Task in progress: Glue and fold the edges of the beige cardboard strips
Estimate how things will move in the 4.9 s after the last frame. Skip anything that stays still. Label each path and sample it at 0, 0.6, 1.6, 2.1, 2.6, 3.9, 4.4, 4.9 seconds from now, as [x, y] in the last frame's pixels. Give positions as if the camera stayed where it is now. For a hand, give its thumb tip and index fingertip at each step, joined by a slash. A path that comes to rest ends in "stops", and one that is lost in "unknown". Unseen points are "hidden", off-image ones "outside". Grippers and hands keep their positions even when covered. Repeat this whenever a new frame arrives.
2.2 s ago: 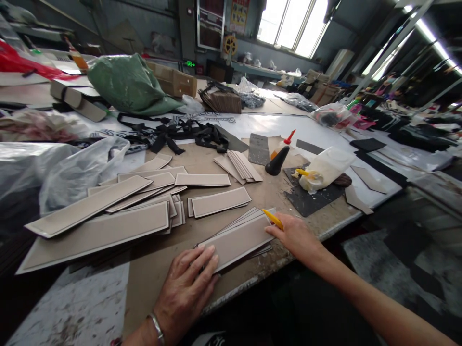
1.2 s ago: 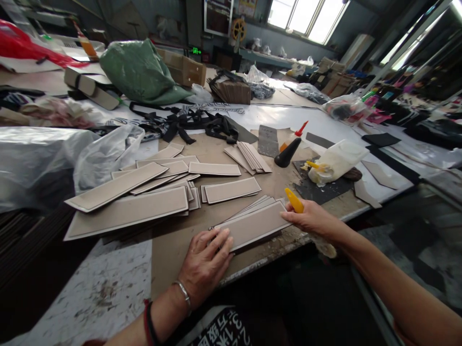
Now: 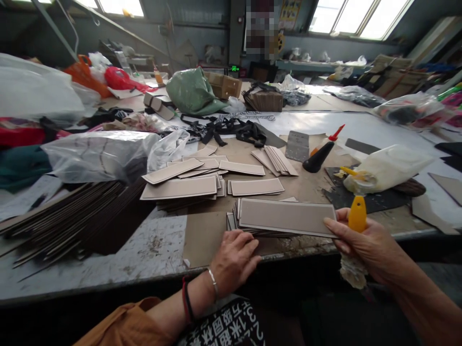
yellow-handled glue brush: [357, 229] [284, 255] [262, 250] [238, 247] [247, 247] [228, 288] [251, 243] [241, 247]
beige strip with light border: [287, 217] [231, 241] [217, 245] [196, 252] [197, 254] [207, 252] [197, 252] [197, 250]
left hand: [259, 257]/[260, 244] [217, 237]/[215, 228] [160, 260]/[155, 252] [239, 295]/[221, 249] [241, 288]/[224, 249] [197, 268]/[195, 243] [140, 254]/[144, 242] [138, 250]/[150, 243]
right hand: [321, 219]/[332, 223] [260, 245]/[269, 248] [241, 243]/[251, 249] [220, 246]/[232, 260] [235, 244]/[233, 248] [240, 275]/[217, 257] [235, 242]/[236, 238] [217, 243]/[234, 248]

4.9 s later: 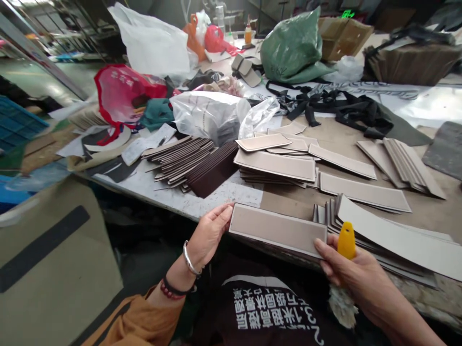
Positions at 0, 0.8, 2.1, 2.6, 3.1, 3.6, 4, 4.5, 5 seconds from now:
yellow-handled glue brush: [345, 259] [335, 246] hidden hidden outside outside [412, 277] [449, 289] [366, 237]
beige strip with light border: [278, 232] [269, 224] [258, 205] stops
pale dark-edged backing strip: [401, 238] [401, 238] [401, 238] [401, 238] [397, 248] [383, 238] [390, 239] [362, 206] [315, 205]
stack of pale curved strips: [383, 252] [383, 252] [383, 252] [383, 252] [383, 252] [383, 252] [383, 252] [377, 237] [382, 209]
left hand: [234, 208]/[238, 205] [242, 212]/[248, 210] [333, 283]/[352, 271] [378, 237]/[367, 203] [360, 255]/[372, 211] [358, 242]/[373, 209] [366, 240]/[376, 210] [356, 218]/[340, 176] [309, 220]/[285, 185]
right hand: [314, 239]/[324, 251] [309, 229]/[316, 242] unknown

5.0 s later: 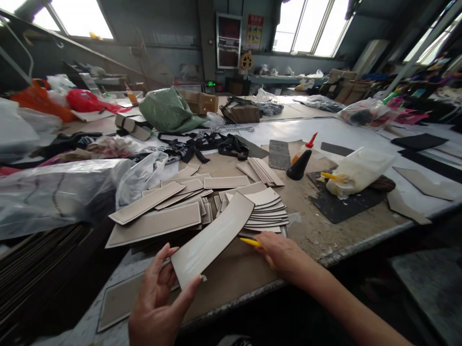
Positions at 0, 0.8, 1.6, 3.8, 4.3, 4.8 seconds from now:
yellow-handled glue brush: [254, 244] [275, 273] [305, 301] [280, 171] [283, 178] [288, 192]
pale dark-edged backing strip: [214, 239] [270, 264] [265, 261] [275, 251] [272, 254] [269, 258]
left hand: [193, 275]/[165, 247] [238, 295]/[227, 256] [243, 296]/[228, 263] unknown
right hand: [263, 248]/[258, 250] [270, 270]/[269, 268] [292, 297]/[282, 284] [272, 176]/[278, 180] unknown

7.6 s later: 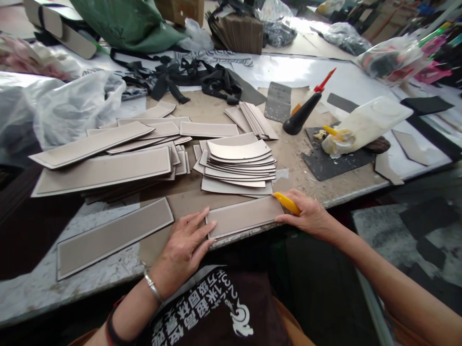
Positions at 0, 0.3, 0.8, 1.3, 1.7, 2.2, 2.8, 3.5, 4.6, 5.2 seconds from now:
yellow-handled glue brush: [290, 206] [293, 207] [298, 213] [294, 211] [294, 211] [299, 223] [294, 216] [294, 223] [294, 215] [295, 216]
pale dark-edged backing strip: [244, 216] [244, 219] [243, 224] [248, 221] [251, 220] [246, 221] [245, 225] [254, 221] [245, 223] [251, 219]
left hand: [210, 238]/[217, 224] [209, 240]/[216, 225] [209, 245]/[215, 230] [207, 246]/[214, 230] [207, 246]/[213, 231] [208, 245]/[214, 230] [208, 245]/[214, 229] [208, 246]/[211, 229] [209, 247]/[214, 227] [208, 245]/[204, 219]
right hand: [276, 215]/[273, 197] [278, 217]/[274, 197] [276, 214]/[281, 213] [270, 215]/[282, 214] [268, 216]/[281, 214] [274, 210]/[282, 222] [270, 217]/[283, 226] [271, 216]/[280, 224] [268, 216]/[278, 222] [267, 217]/[278, 223]

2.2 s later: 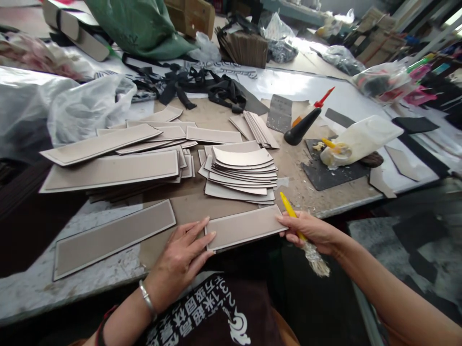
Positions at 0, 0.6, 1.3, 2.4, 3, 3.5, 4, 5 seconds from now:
yellow-handled glue brush: [300, 231] [295, 224] [294, 231] [294, 223] [295, 224] [304, 225] [282, 216] [280, 219]
pale dark-edged backing strip: [245, 227] [244, 229] [246, 226] [244, 228] [247, 226] [248, 228] [220, 254] [228, 240]
plain beige cardboard insert: [245, 226] [244, 228] [246, 225] [244, 227] [247, 225] [249, 227] [219, 253] [227, 239]
left hand: [210, 249]/[217, 234] [210, 249]/[217, 233] [210, 250]/[214, 233] [211, 251]/[216, 231] [210, 249]/[208, 223] [212, 258]/[213, 227] [247, 232]/[247, 224] [209, 229]/[211, 216]
right hand: [276, 216]/[283, 230] [272, 223]/[283, 233] [272, 223]/[280, 231] [270, 223]/[279, 229] [268, 223]/[278, 230] [279, 219]/[282, 234] [255, 217]/[265, 232] [257, 214]/[263, 230]

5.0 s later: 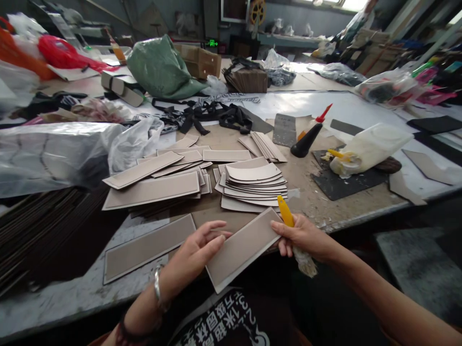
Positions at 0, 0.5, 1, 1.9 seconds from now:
yellow-handled glue brush: [292, 229] [296, 243] [295, 243] [296, 236]
pale dark-edged backing strip: [244, 249] [253, 239] [253, 239] [252, 231]
plain beige cardboard insert: [243, 248] [253, 238] [253, 238] [252, 230]
left hand: [228, 238]/[227, 228] [228, 261]/[225, 234] [226, 260]/[223, 233] [216, 238]/[222, 241]

